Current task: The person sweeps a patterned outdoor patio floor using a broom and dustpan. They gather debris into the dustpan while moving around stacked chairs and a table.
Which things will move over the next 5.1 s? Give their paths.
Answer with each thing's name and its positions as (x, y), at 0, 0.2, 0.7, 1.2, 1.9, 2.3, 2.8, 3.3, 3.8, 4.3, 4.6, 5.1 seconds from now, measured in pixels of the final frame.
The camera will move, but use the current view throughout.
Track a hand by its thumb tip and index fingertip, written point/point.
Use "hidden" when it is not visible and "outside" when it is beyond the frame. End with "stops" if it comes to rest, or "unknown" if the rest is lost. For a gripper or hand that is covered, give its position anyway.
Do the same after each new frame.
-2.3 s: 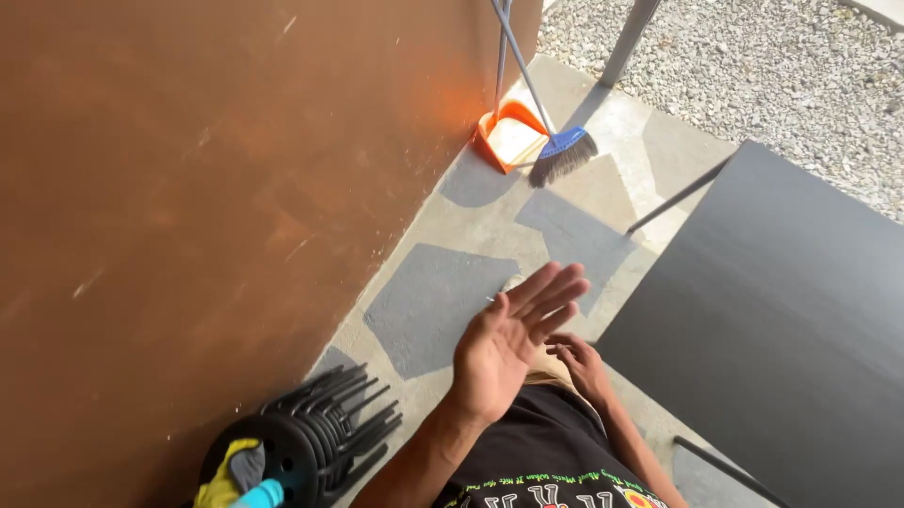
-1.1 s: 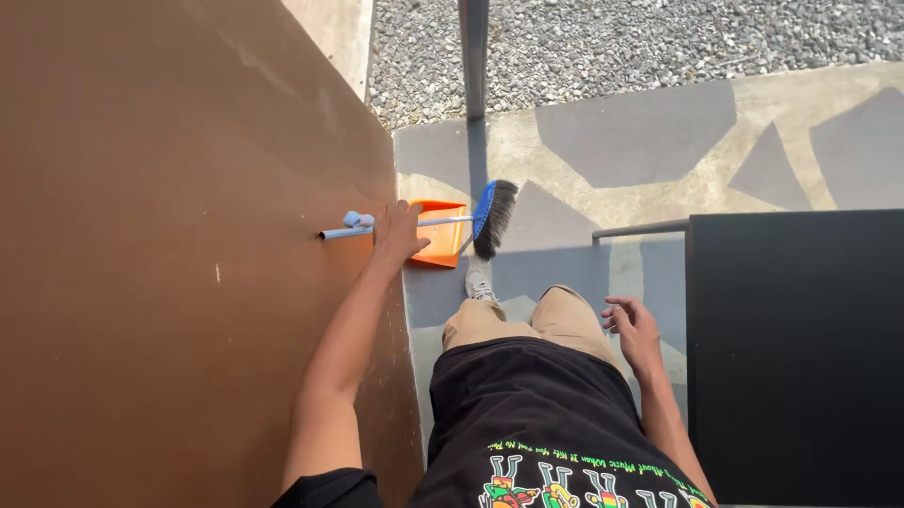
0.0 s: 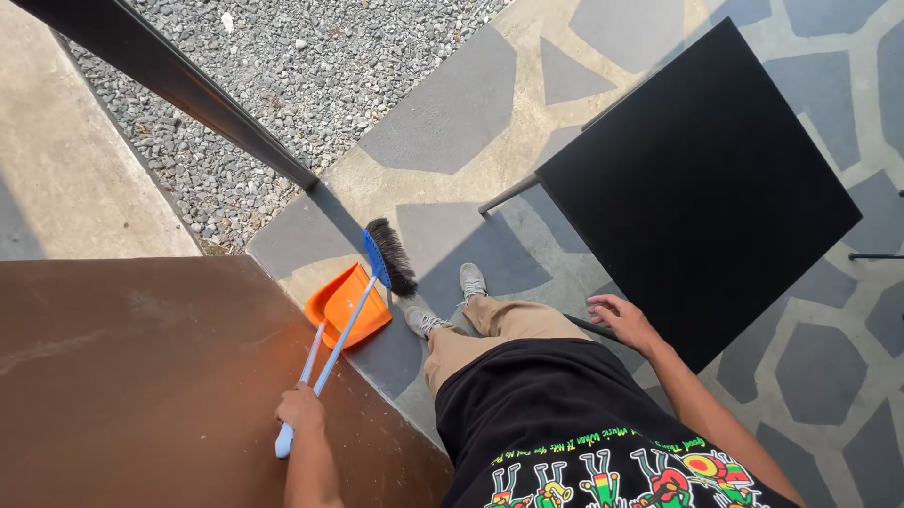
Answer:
blue broom with dark bristles: (377, 268) (377, 267) (373, 252) (358, 218) (293, 217) (272, 214) (261, 253) (344, 242) (265, 253) (392, 238) (346, 175) (385, 184)
orange long-handled dustpan: (347, 308) (356, 313) (417, 251) (401, 232) (372, 291) (373, 321) (374, 334) (389, 338) (401, 336) (403, 339) (401, 323) (403, 347)
left hand: (314, 410)/(299, 391) (329, 420)/(315, 406) (417, 393)/(411, 384) (437, 358)/(423, 359) (417, 394)/(403, 389) (415, 386)/(408, 385) (422, 377)/(420, 376) (431, 376)/(428, 382) (425, 410)/(420, 409) (456, 391)/(434, 380) (437, 417)/(417, 418) (432, 474)/(427, 477)
right hand: (599, 308)/(590, 305) (576, 292)/(567, 288) (433, 369)/(429, 375) (423, 333)/(431, 339) (430, 316)/(426, 294) (413, 292)/(399, 275) (414, 241)/(384, 231) (480, 225)/(454, 216) (428, 244)/(404, 235) (532, 266)/(514, 254) (511, 234)/(494, 217) (489, 256)/(486, 246)

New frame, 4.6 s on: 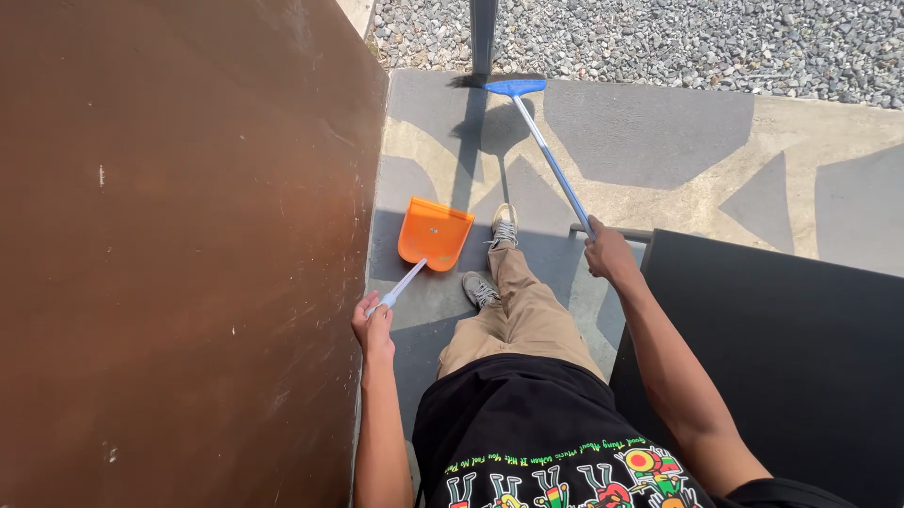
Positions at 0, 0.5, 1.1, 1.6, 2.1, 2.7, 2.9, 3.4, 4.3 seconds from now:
blue broom with dark bristles: (516, 90) (524, 134) (392, 241) (460, 183) (347, 288) (369, 315) (333, 322) (372, 81) (367, 96)
orange long-handled dustpan: (434, 236) (407, 253) (377, 274) (373, 298) (366, 312) (357, 334) (352, 329) (355, 303) (383, 266)
left hand: (388, 309)/(375, 295) (344, 337)/(339, 335) (379, 306)/(381, 301) (368, 360)/(371, 348) (362, 366)/(364, 353) (356, 375)/(356, 362) (348, 380)/(347, 370) (362, 359)/(362, 352) (380, 365)/(380, 355)
right hand: (585, 248)/(586, 225) (547, 252)/(553, 244) (559, 312)/(552, 295) (552, 273)/(550, 271) (511, 332)/(502, 320) (500, 328)/(505, 327) (491, 335)/(490, 324) (444, 167)/(449, 165) (481, 187)/(478, 172)

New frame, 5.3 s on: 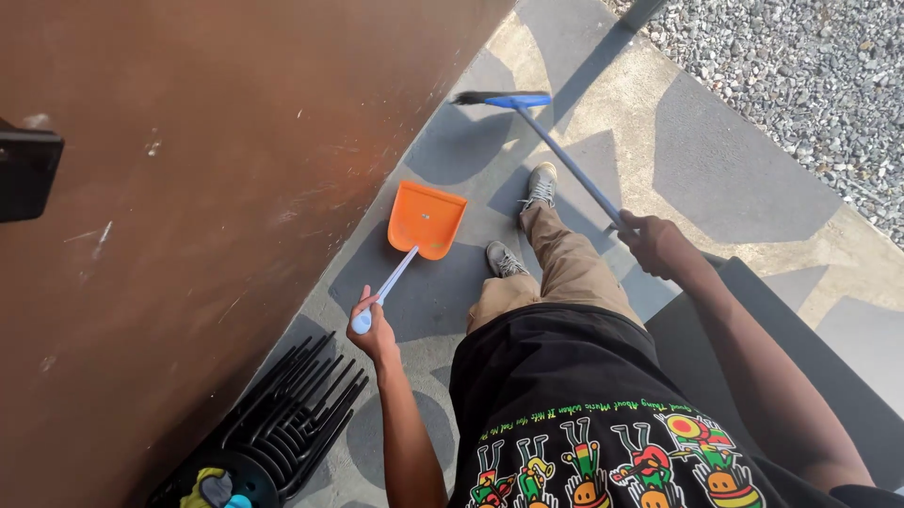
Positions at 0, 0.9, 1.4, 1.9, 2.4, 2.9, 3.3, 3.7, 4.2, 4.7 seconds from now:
blue broom with dark bristles: (517, 103) (417, 245) (730, 91) (590, 144) (758, 42) (662, 150) (658, 100) (671, 72) (629, 109) (646, 138)
orange long-handled dustpan: (425, 222) (414, 262) (498, 198) (549, 165) (557, 173) (558, 176) (557, 181) (559, 188) (561, 187) (544, 207)
left hand: (376, 308)/(379, 298) (387, 310)/(391, 302) (461, 255)/(469, 253) (520, 209)/(531, 206) (505, 228)/(516, 222) (510, 228)/(521, 224) (509, 236)/(520, 231) (525, 244)/(536, 235) (511, 253)/(521, 244) (499, 249)/(508, 241)
right hand: (629, 240)/(612, 220) (569, 307)/(566, 307) (726, 217)/(730, 208) (694, 236)/(682, 236) (790, 194)/(781, 190) (736, 250)/(728, 246) (765, 227)/(752, 217) (691, 210)/(690, 205) (763, 219)/(748, 210) (683, 258)/(683, 252)

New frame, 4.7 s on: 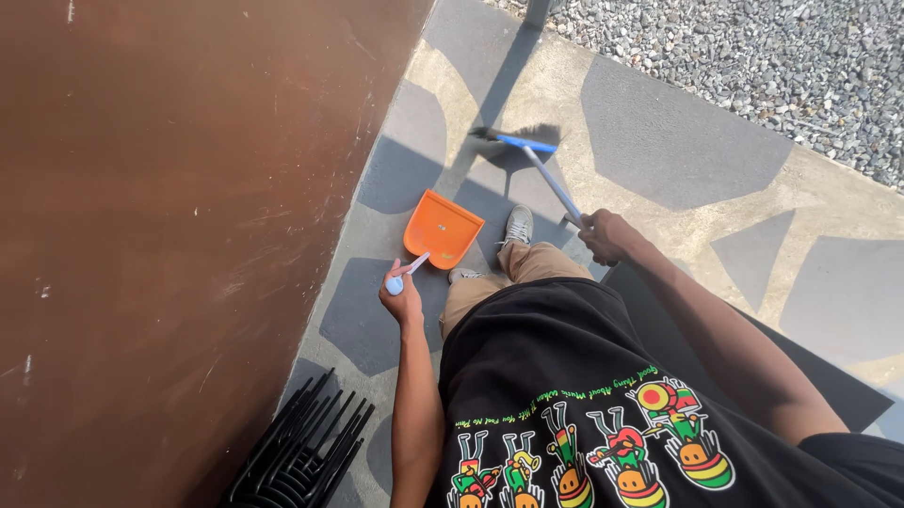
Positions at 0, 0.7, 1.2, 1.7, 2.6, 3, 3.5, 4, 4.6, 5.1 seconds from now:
blue broom with dark bristles: (525, 145) (437, 155) (343, 293) (352, 197) (309, 235) (326, 340) (362, 255) (341, 351) (307, 306) (312, 355)
orange long-handled dustpan: (441, 231) (389, 266) (348, 311) (326, 339) (317, 360) (306, 376) (317, 378) (327, 378) (319, 406) (307, 419)
left hand: (407, 278)/(412, 270) (357, 345)/(354, 335) (345, 352)/(340, 340) (309, 384)/(301, 375) (305, 405)/(301, 406) (309, 394)/(309, 396) (313, 429)/(309, 426) (324, 417)/(320, 414) (324, 447)/(325, 450) (314, 461)/(317, 465)
right hand: (583, 250)/(587, 244) (535, 250)/(535, 240) (460, 310)/(465, 300) (442, 270)/(447, 260) (415, 293)/(416, 277) (423, 348)/(427, 329) (476, 311)/(481, 294) (440, 342)/(447, 332) (418, 316)/(413, 312) (450, 344)/(437, 330)

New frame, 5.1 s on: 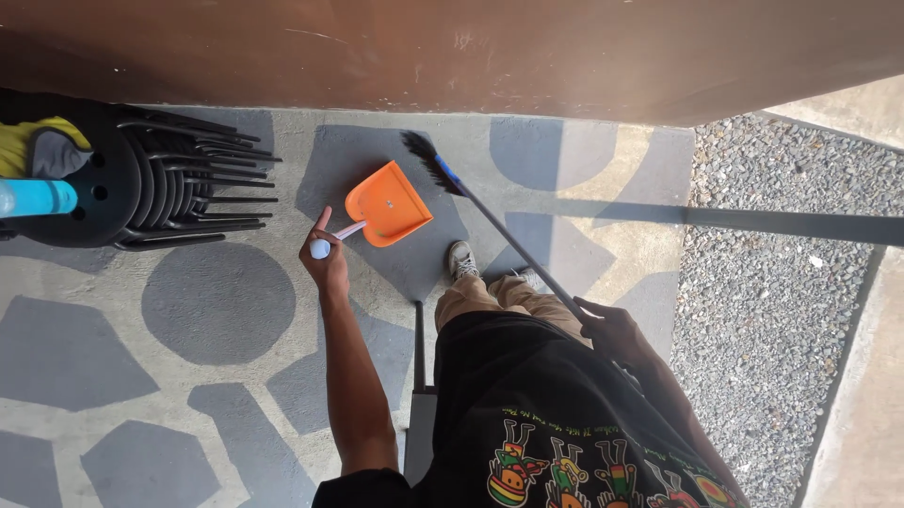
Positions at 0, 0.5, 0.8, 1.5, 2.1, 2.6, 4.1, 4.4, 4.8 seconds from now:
blue broom with dark bristles: (451, 176) (589, 235) (454, 211) (622, 233) (599, 252) (470, 283) (514, 296) (416, 261) (390, 206)
orange long-handled dustpan: (387, 206) (410, 225) (418, 232) (415, 255) (396, 245) (376, 228) (366, 220) (361, 218) (344, 216)
left hand: (334, 238)/(341, 245) (357, 244)/(368, 228) (370, 243)/(378, 219) (367, 252)/(366, 247) (368, 230)/(365, 232) (359, 254)/(357, 252) (316, 228)/(323, 230) (317, 224)/(324, 225) (285, 225)/(291, 225)
right hand: (583, 324)/(576, 302) (597, 326)/(594, 325) (567, 345)/(561, 332) (661, 344)/(654, 343) (572, 347)/(577, 340) (425, 381)/(433, 377) (445, 389)/(441, 390) (393, 365)/(390, 360) (373, 373)/(384, 358)

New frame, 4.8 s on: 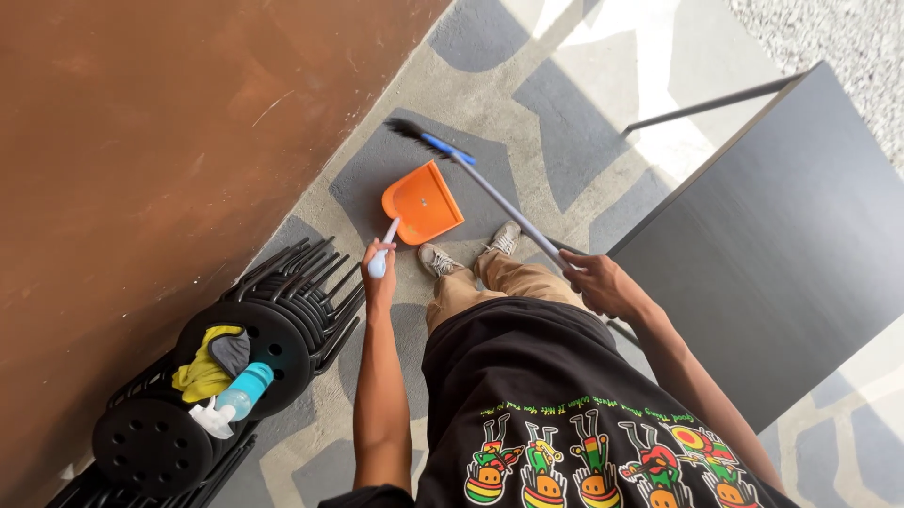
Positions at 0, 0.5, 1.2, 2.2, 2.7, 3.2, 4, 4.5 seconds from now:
blue broom with dark bristles: (449, 151) (402, 113) (392, 181) (419, 195) (348, 177) (384, 286) (395, 249) (324, 274)
orange long-handled dustpan: (421, 205) (373, 233) (388, 212) (414, 237) (401, 274) (408, 293) stops
left hand: (394, 252)/(397, 247) (378, 278)/(378, 278) (405, 252)/(405, 254) (414, 285)/(416, 285) (428, 319)/(429, 322) (440, 303)/(436, 306) (446, 292)/(446, 298) (447, 313)/(446, 316)
right hand: (566, 269)/(559, 257) (526, 210)/(518, 188) (503, 220)/(496, 217) (543, 249)/(528, 236) (484, 218)/(474, 207) (501, 261)/(496, 250) (509, 240)/(501, 223) (483, 256)/(468, 248)

